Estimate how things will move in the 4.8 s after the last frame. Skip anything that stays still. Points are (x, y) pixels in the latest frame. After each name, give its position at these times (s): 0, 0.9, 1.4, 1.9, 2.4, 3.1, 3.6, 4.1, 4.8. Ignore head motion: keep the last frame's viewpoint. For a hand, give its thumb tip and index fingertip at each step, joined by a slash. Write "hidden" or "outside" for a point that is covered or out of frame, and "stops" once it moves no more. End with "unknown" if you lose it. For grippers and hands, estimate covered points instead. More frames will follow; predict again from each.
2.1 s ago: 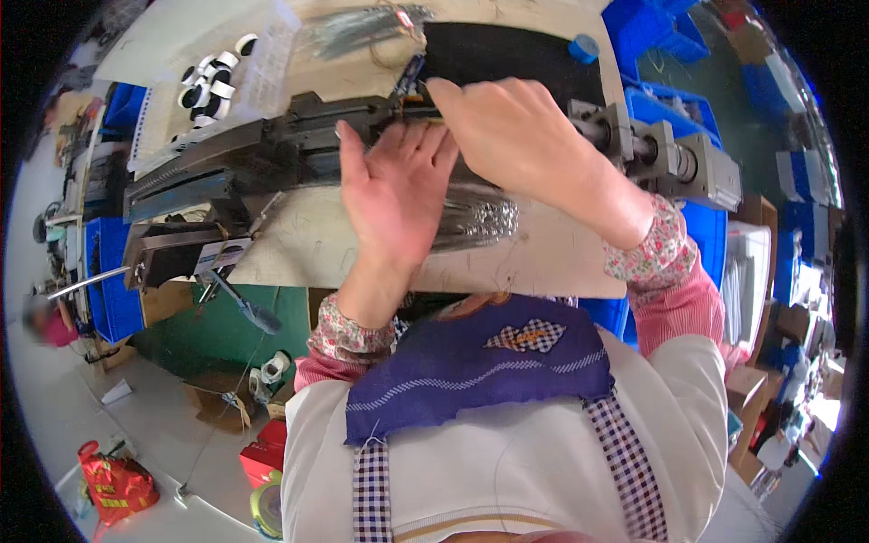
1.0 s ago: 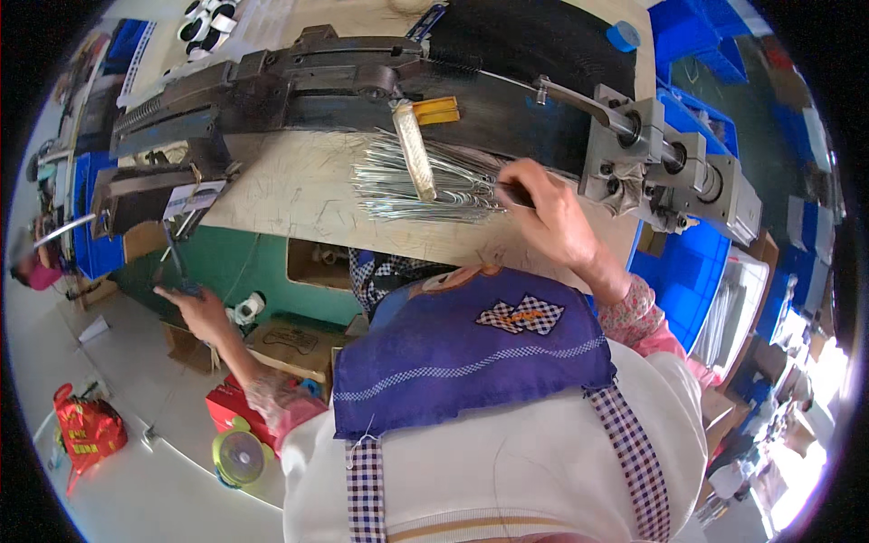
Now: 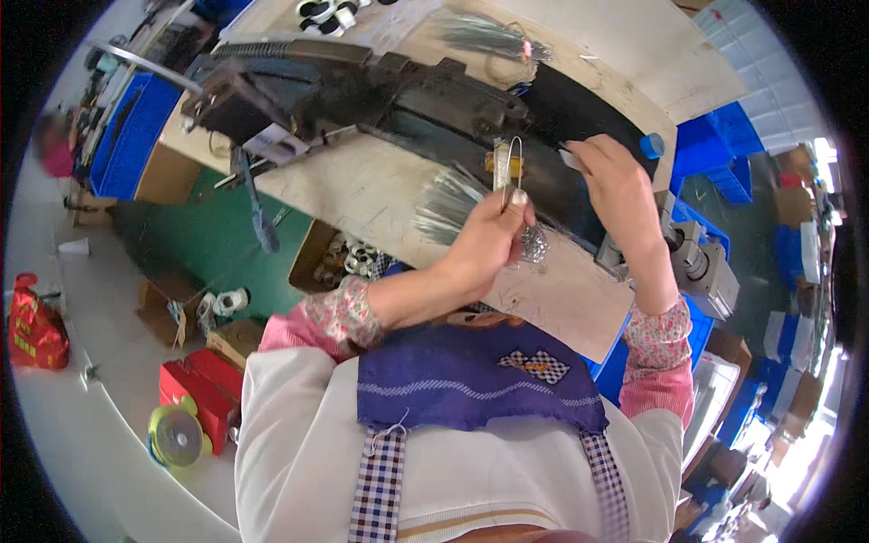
small yellow bristle tray: (502, 164) (502, 164) (502, 164) (502, 164) (515, 186) (626, 173) (543, 136) (526, 120) (528, 127)
flat gray metal comb: (572, 160) (595, 159) (525, 118) (513, 119) hidden hidden (568, 108) (519, 142) (539, 124)
silver clamp lever handle: (501, 168) (408, 124) (408, 124) (472, 168) (477, 167) (477, 167) (477, 167) hidden hidden
twisted wire brush with black bristles: (560, 133) (575, 122) (583, 127) stops
U-shaped brush stem wire: (515, 170) (571, 168) (513, 114) (532, 128) (550, 143) stops
left hand: (526, 195)/(531, 218) (569, 175)/(561, 176) (482, 182)/(485, 190) (486, 182)/(484, 176) (318, 146)/(333, 152) (542, 139)/(545, 162) (531, 131)/(543, 157) (481, 103)/(545, 125) (478, 102)/(541, 125)
right hand: (589, 164)/(579, 145) (584, 173)/(591, 157) (515, 120)/(520, 111) (513, 127)/(513, 114) (530, 184)/(536, 176) (640, 181)/(637, 161) (555, 126)/(544, 122) (559, 154)/(539, 114) (561, 134)/(556, 125)

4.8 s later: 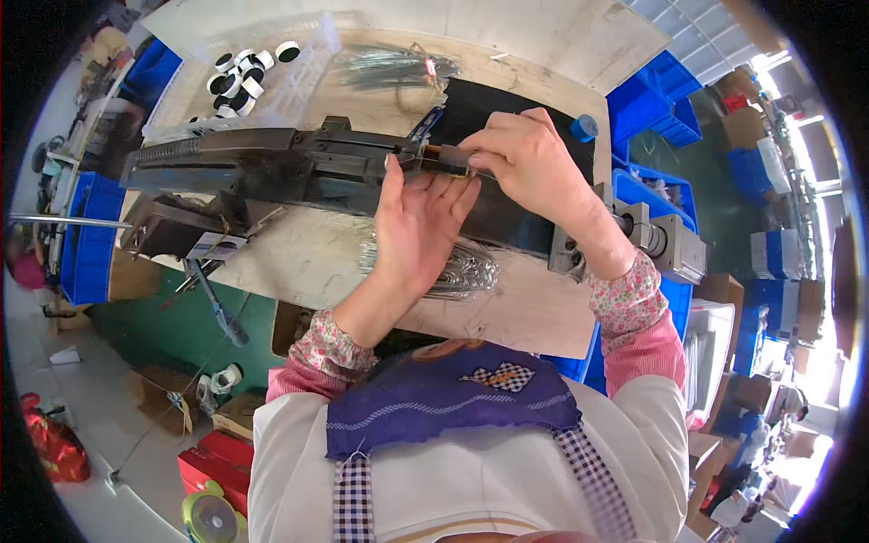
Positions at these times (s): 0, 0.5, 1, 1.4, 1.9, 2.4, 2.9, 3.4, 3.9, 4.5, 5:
small yellow bristle tray: (445, 162) (447, 162) (451, 168) (450, 165) (455, 168) (462, 177) (457, 171) (457, 168) (457, 169) (458, 172) (451, 165)
flat gray metal comb: (455, 156) (633, 186) (565, 169) (498, 115) (408, 61) hidden hidden hidden hidden (475, 130) (475, 152)
twisted wire brush with black bristles: (508, 135) (508, 135) (508, 135) (508, 135) (508, 135) (508, 135) (508, 135) (508, 135) (453, 136) (493, 142) hidden
left hand: (389, 153)/(458, 155) (391, 161)/(454, 159) (398, 167)/(458, 163) (396, 175)/(449, 171) (413, 182)/(452, 158) (426, 181)/(470, 165) (407, 175)/(460, 159) (406, 174)/(450, 171) (405, 172)/(448, 184) (407, 171)/(467, 162) (402, 166)/(458, 163)
right hand: (479, 159)/(472, 151) (627, 172)/(625, 173) (560, 165)/(561, 162) (478, 57)/(500, 82) (395, 66)/(422, 80) (364, 64)/(390, 79) (566, 178)/(593, 199) (513, 157)/(546, 171) (441, 121)/(468, 131) (473, 154)/(487, 146) (504, 161)/(489, 141)

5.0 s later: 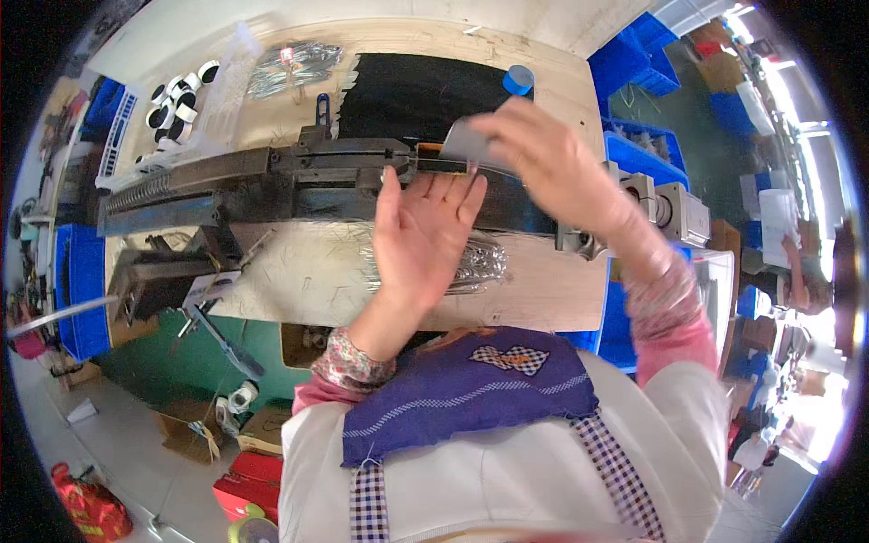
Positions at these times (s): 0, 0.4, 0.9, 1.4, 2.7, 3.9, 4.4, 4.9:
small yellow bristle tray: (437, 157) (443, 164) (448, 163) (437, 156) (475, 189) stops
flat gray metal comb: (464, 143) (444, 145) (442, 148) hidden hidden hidden (515, 155) (427, 138)
blue-gripped dispenser lever: (244, 362) (244, 362) (244, 362) (244, 362) (222, 364) (242, 384) stops
U-shaped brush stem wire: (465, 168) (465, 168) (465, 168) (465, 168) (465, 168) (442, 131) (457, 133) hidden
U-shaped brush stem wire: hidden hidden hidden hidden (521, 285) (321, 296) (496, 173) (398, 151)
left hand: (383, 170)/(446, 156) (378, 171)/(446, 150) (382, 160)/(455, 151) (378, 158)/(435, 165) (230, 347)/(188, 354) (321, 301)/(346, 293) (500, 177)/(492, 176) (358, 222)/(402, 244)
right hand: (499, 149)/(478, 128) (472, 137)/(468, 134) (473, 141)/(467, 134) (474, 179)/(478, 163) (556, 286)/(556, 283) (494, 150)/(479, 140) (509, 170)/(513, 151) (410, 154)/(410, 138)

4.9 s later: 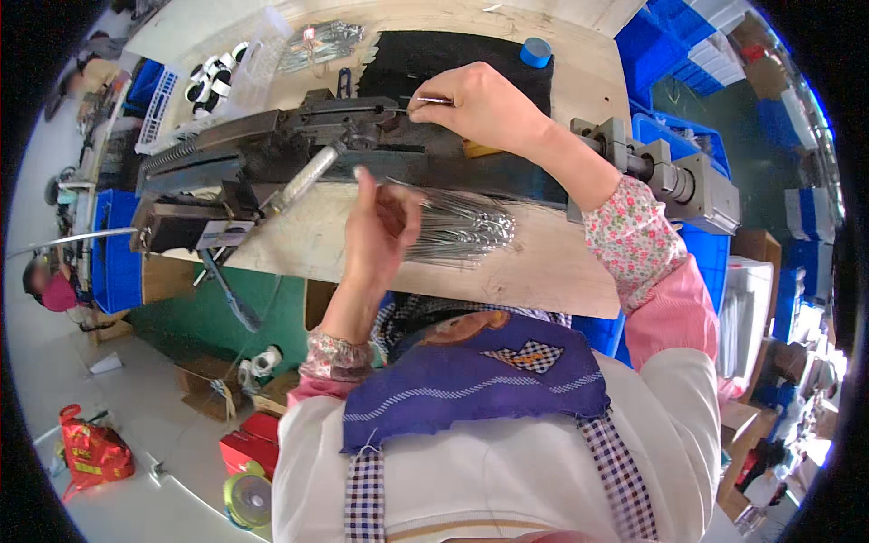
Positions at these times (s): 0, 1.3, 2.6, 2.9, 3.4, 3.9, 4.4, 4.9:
small yellow bristle tray: (478, 148) (489, 144) hidden (511, 87) (454, 112) (431, 111) (437, 119) (435, 121)
flat gray metal comb: (433, 100) (491, 131) hidden hidden (466, 67) (421, 141) (444, 109) (426, 101)
blue-gripped dispenser lever: (244, 314) (253, 285) (256, 294) stops
U-shaped brush stem wire: (406, 111) (459, 118) stops
left hand: (365, 173)/(404, 195) (272, 273)/(239, 267) (476, 122)/(487, 142) (449, 118)/(466, 137) (432, 115)/(467, 133) (375, 120)/(453, 106) (374, 121)/(446, 112) (368, 122)/(441, 113)
right hand: (416, 114)/(419, 101) (505, 138)/(505, 128) (513, 183)/(512, 174) (529, 84)/(524, 66) (456, 98)/(448, 96) (456, 150)/(432, 126) (470, 111)/(460, 104) (456, 106)/(439, 103)

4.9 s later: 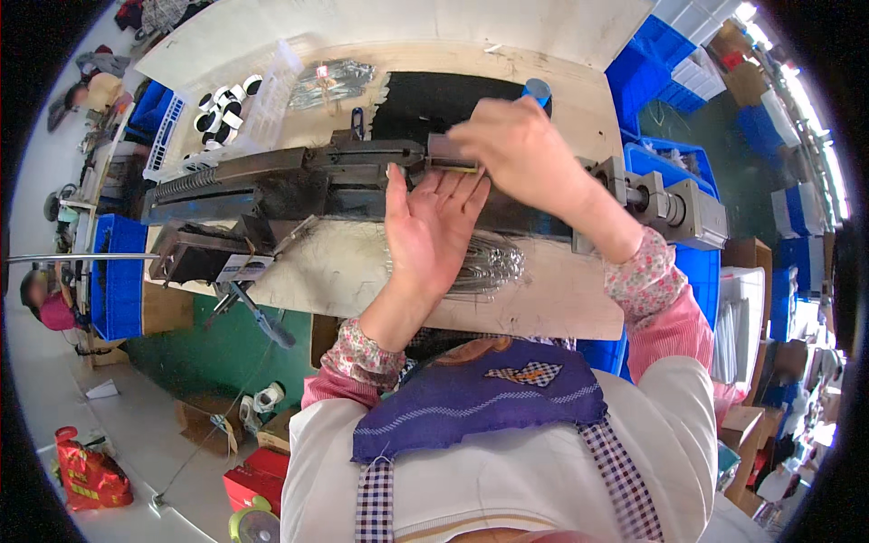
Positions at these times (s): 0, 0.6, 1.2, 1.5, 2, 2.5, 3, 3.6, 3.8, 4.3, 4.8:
small yellow bristle tray: (454, 166) (454, 170) (439, 154) (449, 171) (478, 201) (478, 201) (478, 201) (478, 201) (478, 201) (478, 201) hidden
flat gray metal comb: (445, 147) (456, 157) (479, 224) (487, 250) (498, 291) (527, 259) (583, 192) (533, 164) (523, 159) (525, 193) (565, 148)
silver clamp lever handle: (420, 227) (420, 227) (420, 227) (420, 227) (420, 227) (420, 227) (441, 205) (462, 184) (445, 214) (346, 222) (428, 228)
blue-gripped dispenser lever: (276, 331) (276, 331) (276, 331) (276, 331) (276, 331) (232, 345) (269, 337) stops
U-shaped brush stem wire: (472, 162) (472, 162) (472, 162) (472, 162) (472, 162) hidden hidden hidden hidden (481, 177) (442, 144)
U-shaped brush stem wire: hidden hidden hidden hidden hidden hidden (531, 229) (484, 202) (472, 196) (284, 238) (520, 182)
left hand: (391, 166)/(458, 157) (390, 170)/(454, 156) (386, 162)/(454, 153) (415, 162)/(452, 160) (427, 270)/(419, 229) (246, 341)/(207, 348) (521, 294)/(510, 262) (508, 201)/(511, 198) (492, 229)/(499, 239) (298, 251)/(306, 260) (511, 190)/(499, 196)
right hand: (473, 152)/(457, 148) (480, 156)/(471, 148) (474, 179)/(470, 158) (487, 198)/(484, 178) (517, 290)/(509, 275) (630, 252)/(635, 238) (555, 205)/(542, 189) (537, 140)/(535, 130) (533, 162)/(521, 151) (531, 184)/(523, 175) (539, 162)/(544, 148)

